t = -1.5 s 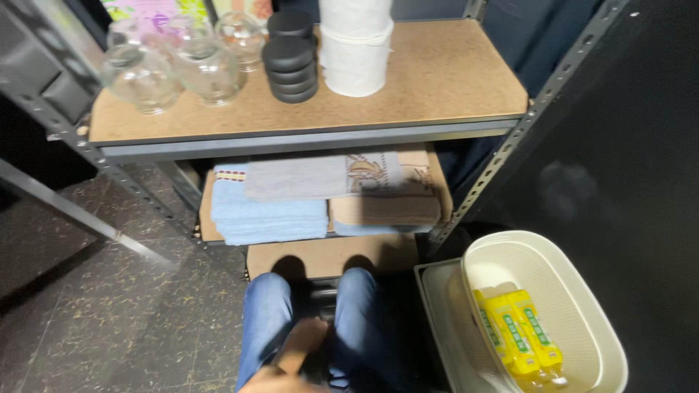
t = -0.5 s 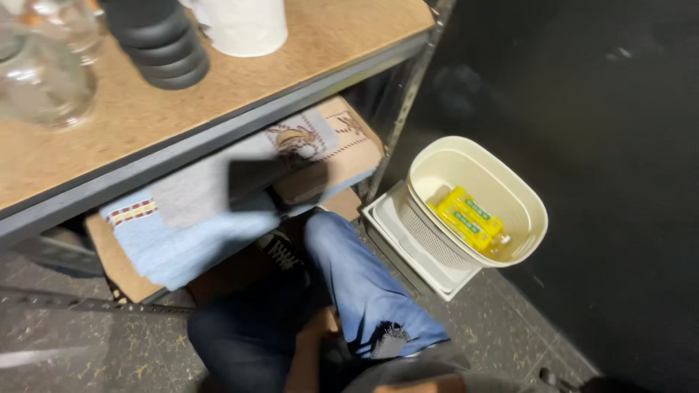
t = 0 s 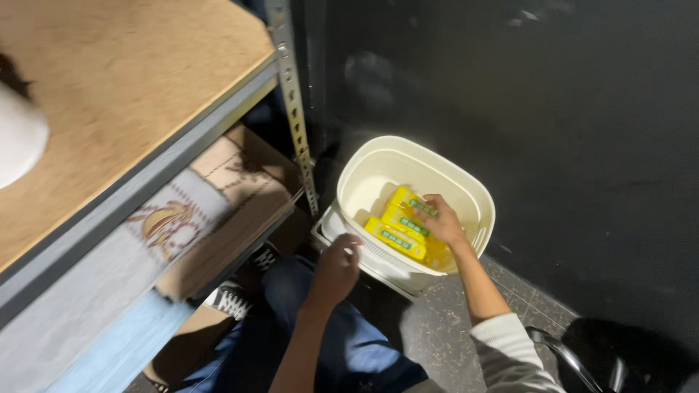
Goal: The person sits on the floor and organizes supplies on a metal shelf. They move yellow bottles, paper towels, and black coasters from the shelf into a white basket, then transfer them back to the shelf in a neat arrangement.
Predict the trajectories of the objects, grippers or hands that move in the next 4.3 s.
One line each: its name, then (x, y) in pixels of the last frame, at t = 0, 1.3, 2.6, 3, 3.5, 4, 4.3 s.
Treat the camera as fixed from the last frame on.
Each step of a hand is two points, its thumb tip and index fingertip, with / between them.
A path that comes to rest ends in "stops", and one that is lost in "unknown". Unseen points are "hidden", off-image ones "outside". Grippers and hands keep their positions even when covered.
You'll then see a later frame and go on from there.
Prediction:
yellow drink bottle: (421, 207) (421, 207) (402, 210) (229, 204) outside outside outside
left hand: (354, 255)/(360, 250) (352, 198)/(355, 197) (385, 261)/(366, 207) (256, 274)/(190, 251) (175, 134)/(63, 59) (153, 64)/(41, 16) (144, 48)/(16, 18)
right hand: (404, 215)/(416, 199) (337, 387)/(333, 379) (426, 233)/(403, 202) (258, 280)/(233, 197) (179, 97)/outside outside outside

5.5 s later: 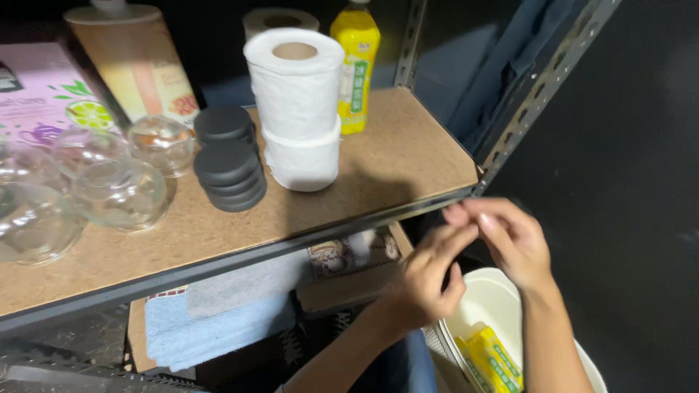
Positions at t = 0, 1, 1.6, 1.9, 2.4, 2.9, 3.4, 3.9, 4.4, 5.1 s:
yellow drink bottle: hidden (498, 374) (486, 383) (430, 303) (428, 87) (392, 69) (383, 55) (383, 52) (380, 62) (380, 62)
left hand: (454, 269)/(475, 233) outside outside/(477, 366) (432, 354)/(402, 307) (406, 180)/(372, 106) (377, 140)/(316, 104) (352, 114)/(309, 84) (348, 112)/(308, 84) (376, 140)/(322, 110) outside/(491, 363)
right hand: (483, 226)/(467, 213) (482, 381)/(506, 383) outside/(506, 377) (424, 352)/(477, 297) (387, 142)/(429, 98) (368, 101)/(401, 86) (360, 108)/(379, 83) (360, 104)/(381, 82) (367, 145)/(385, 117) (472, 369)/(488, 360)

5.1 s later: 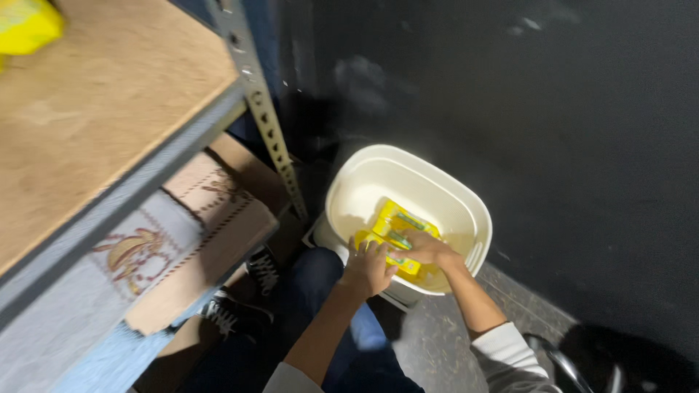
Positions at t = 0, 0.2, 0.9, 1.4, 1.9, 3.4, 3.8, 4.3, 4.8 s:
yellow drink bottle: (391, 253) (383, 248) (401, 239) (276, 213) outside outside outside stops
left hand: (405, 270)/(392, 244) (403, 275)/(389, 269) (382, 272)/(380, 220) (314, 255)/(249, 231) (75, 116)/outside (22, 55)/outside (152, 94)/(5, 73) (379, 242)/(379, 204) (441, 288)/(422, 280)
right hand: (378, 260)/(393, 238) (386, 281)/(403, 259) (412, 270)/(425, 230) (276, 303)/(299, 219) (35, 36)/outside outside (121, 103)/outside (382, 214)/(381, 197) (404, 245)/(431, 224)

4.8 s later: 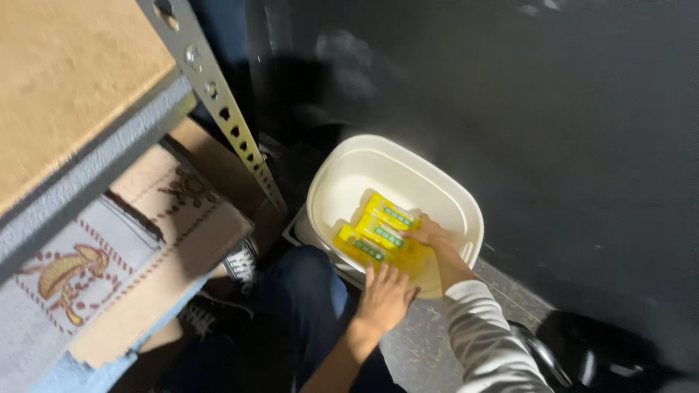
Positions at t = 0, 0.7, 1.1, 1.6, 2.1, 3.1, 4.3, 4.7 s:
yellow drink bottle: (396, 215) (403, 195) (331, 284) hidden hidden hidden hidden hidden
left hand: (429, 288)/(410, 277) (372, 264)/(379, 247) (343, 300)/(312, 247) outside outside outside (388, 284)/(394, 263) (386, 292)/(398, 273)
right hand: (390, 239)/(419, 215) (416, 220)/(436, 194) (381, 292)/(334, 270) outside outside outside (390, 240)/(400, 223) (379, 261)/(399, 241)

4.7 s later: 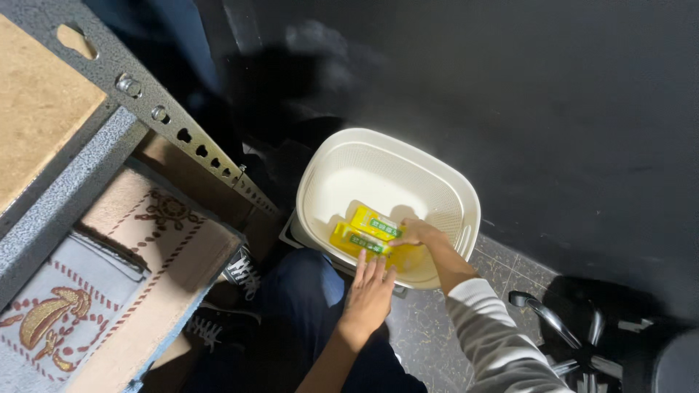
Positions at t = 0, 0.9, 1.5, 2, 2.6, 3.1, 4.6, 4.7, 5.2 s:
yellow drink bottle: (379, 226) (352, 307) outside outside outside outside hidden hidden hidden
yellow drink bottle: (364, 242) hidden hidden hidden hidden hidden (355, 239) (353, 240) (375, 224)
left hand: (389, 287)/(399, 266) (368, 307)/(336, 263) outside outside outside outside (397, 270)/(393, 266) (394, 273)/(391, 267) (385, 276)/(392, 251)
right hand: (379, 253)/(397, 230) (396, 294)/(363, 269) outside/(41, 67) outside outside outside (354, 268)/(367, 244) (352, 269)/(367, 246) (382, 251)/(404, 226)

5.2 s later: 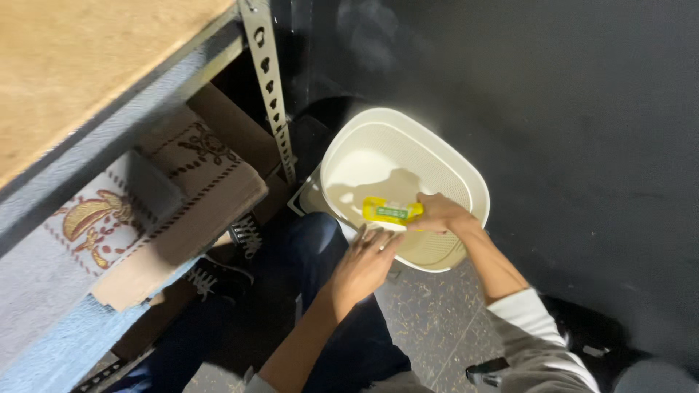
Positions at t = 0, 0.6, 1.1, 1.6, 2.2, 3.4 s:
yellow drink bottle: (393, 212) (388, 269) outside outside outside outside
left hand: (398, 259)/(410, 237) (364, 308)/(342, 270) (195, 240)/(47, 124) (25, 53)/outside outside (93, 73)/outside
right hand: (396, 238)/(418, 219) (402, 319)/(374, 275) (196, 155)/(209, 50) outside outside outside

